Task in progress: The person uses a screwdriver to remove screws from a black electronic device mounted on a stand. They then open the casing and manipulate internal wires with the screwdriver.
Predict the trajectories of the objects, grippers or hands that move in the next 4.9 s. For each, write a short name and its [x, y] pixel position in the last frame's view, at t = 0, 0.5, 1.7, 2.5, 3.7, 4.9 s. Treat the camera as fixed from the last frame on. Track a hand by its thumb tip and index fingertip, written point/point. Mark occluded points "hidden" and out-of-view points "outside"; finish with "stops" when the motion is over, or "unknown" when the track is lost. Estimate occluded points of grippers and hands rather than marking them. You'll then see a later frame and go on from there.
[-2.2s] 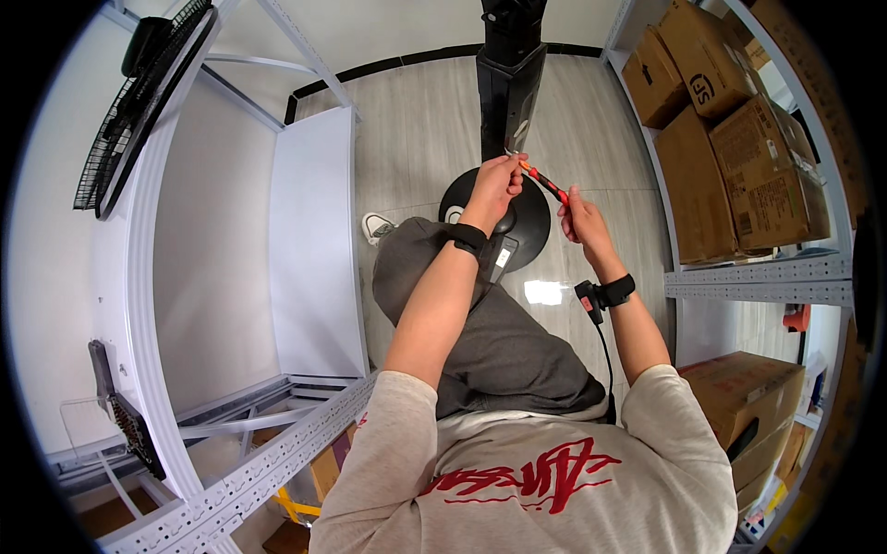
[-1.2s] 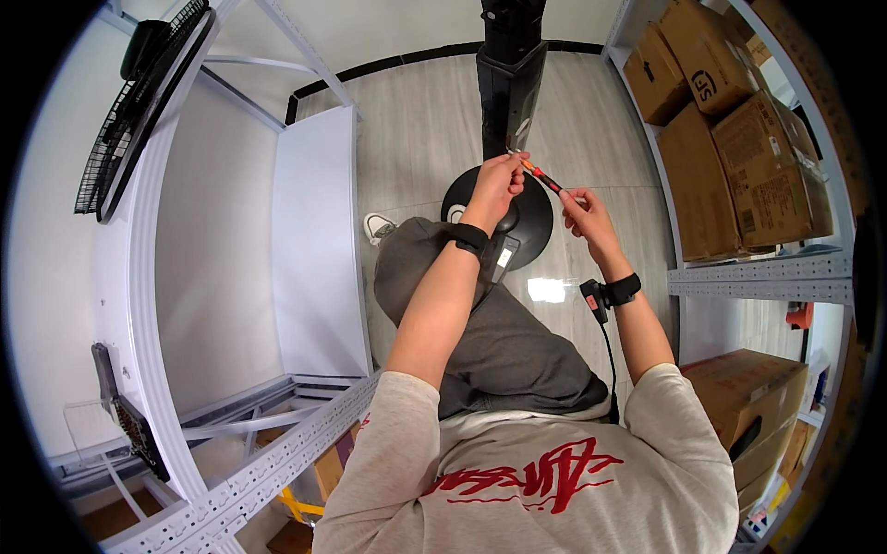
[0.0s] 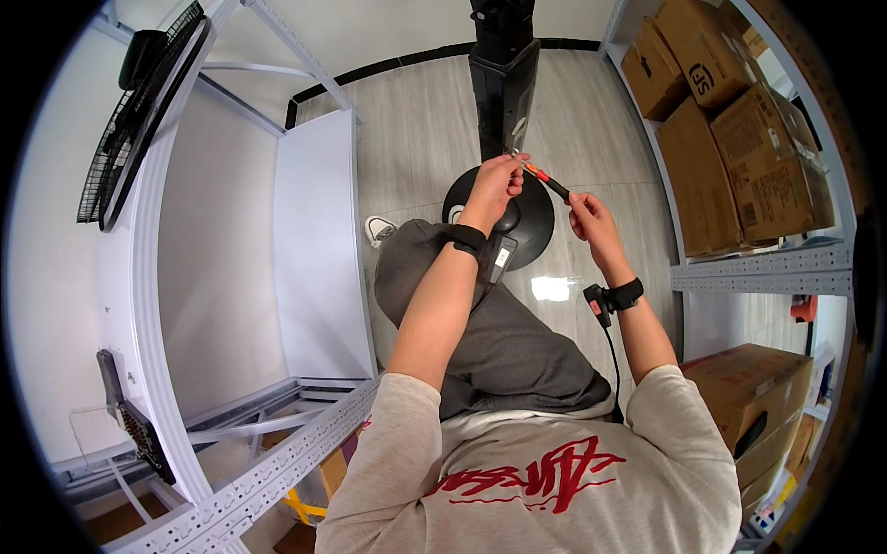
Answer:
right hand: [572, 195]/[568, 207] [560, 197]/[562, 203] [559, 193]/[562, 201] [555, 195]/[557, 198] [563, 200]/[563, 202] [553, 197]/[559, 196]

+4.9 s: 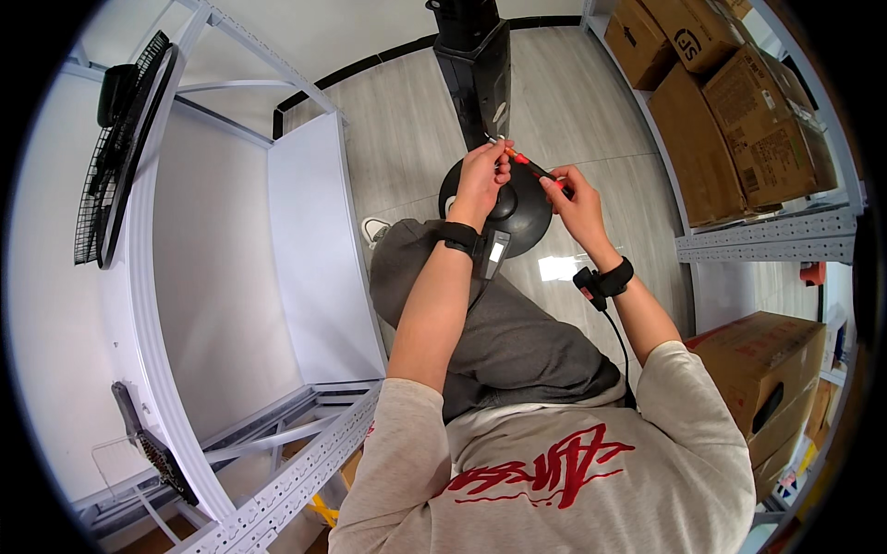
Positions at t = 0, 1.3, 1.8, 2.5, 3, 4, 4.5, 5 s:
red and black screwdriver: [529, 165] [527, 163] [529, 166] [537, 169] [548, 177] [557, 129] [549, 123] [549, 124]
left hand: [501, 140]/[511, 145] [495, 138]/[509, 143] [494, 141]/[509, 141] [502, 147]/[516, 146] [496, 135]/[518, 149] [452, 146]/[455, 136] [454, 143]/[456, 130] [465, 145]/[463, 126]
right hand: [544, 181]/[550, 180] [550, 174]/[551, 193] [546, 181]/[548, 198] [553, 190]/[563, 187] [567, 196]/[574, 193] [580, 142]/[581, 146] [573, 131]/[573, 138] [576, 131]/[571, 140]

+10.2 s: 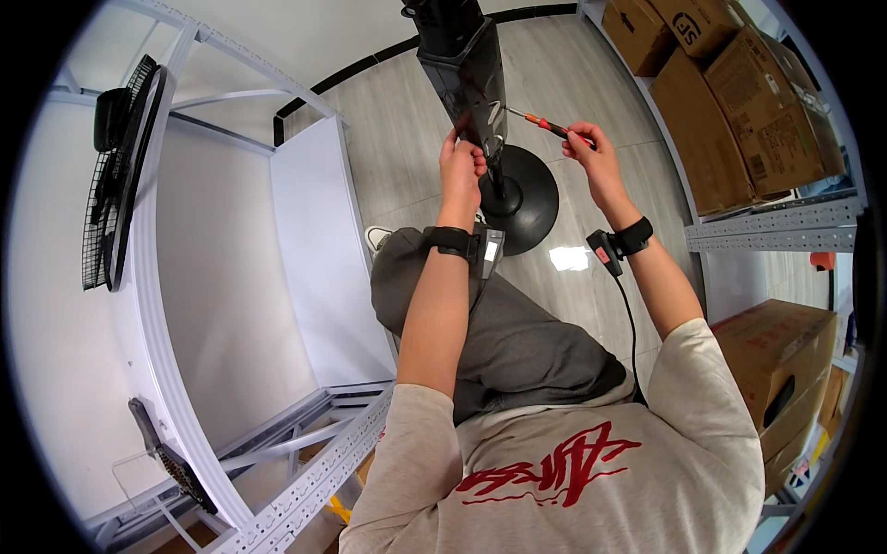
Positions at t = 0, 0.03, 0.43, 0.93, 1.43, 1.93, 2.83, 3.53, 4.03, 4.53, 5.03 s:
red and black screwdriver: [550, 126] [552, 127] [568, 138] [547, 172] [539, 178] [534, 178] [524, 176] stops
left hand: [472, 144]/[465, 124] [471, 144]/[465, 125] [472, 151]/[475, 154] [489, 146]/[499, 157] [463, 151]/[467, 147] [461, 155]/[455, 139] [466, 150]/[460, 134] stops
right hand: [570, 132]/[566, 128] [572, 133]/[569, 129] [590, 145]/[586, 141] [569, 173]/[565, 170] [554, 177]/[551, 175] [550, 177]/[547, 176] [535, 185]/[536, 176] [528, 197]/[529, 193] [532, 192]/[534, 187] [547, 175]/[539, 191] [548, 179]/[546, 208]

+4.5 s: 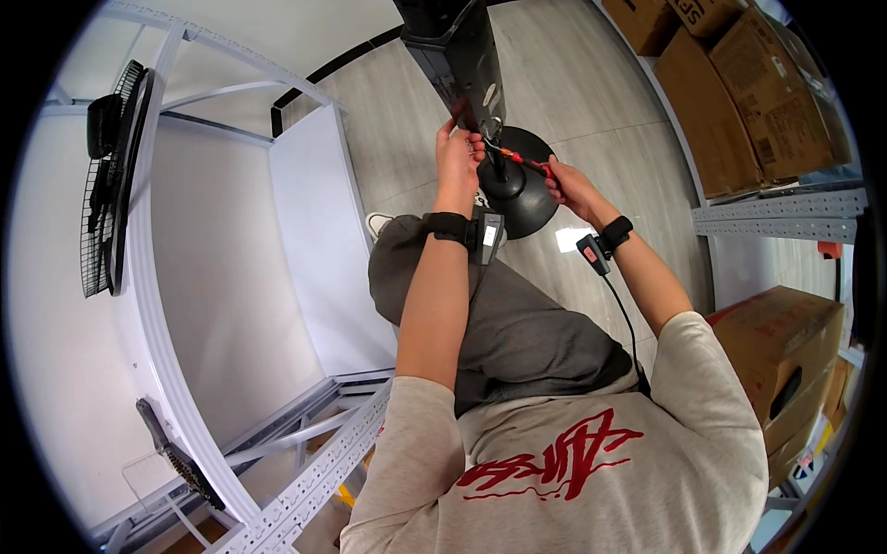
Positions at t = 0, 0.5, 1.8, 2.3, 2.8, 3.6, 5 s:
right hand: [550, 157]/[541, 173] [551, 161]/[549, 190] [541, 162]/[549, 190] [541, 166]/[547, 192] [542, 168]/[546, 191] [546, 164]/[547, 184] [543, 166]/[544, 182]

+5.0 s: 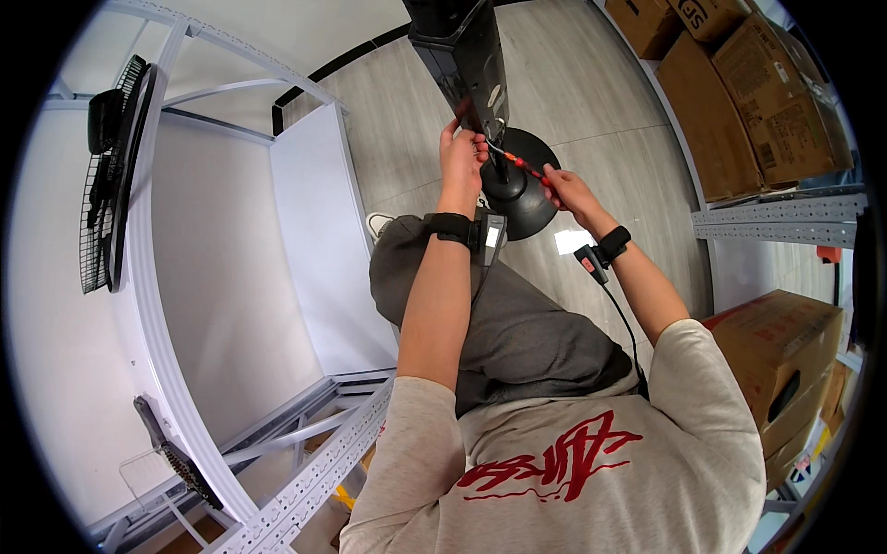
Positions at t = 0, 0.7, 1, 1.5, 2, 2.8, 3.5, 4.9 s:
red and black screwdriver: [527, 168] [528, 168] [529, 167] [533, 170] [544, 175] [528, 169] stops
left hand: [471, 133]/[462, 113] [472, 134]/[461, 114] [472, 133]/[462, 113] [468, 136]/[450, 124] [464, 142]/[468, 140] [471, 142]/[456, 122] [473, 144]/[460, 118] unknown

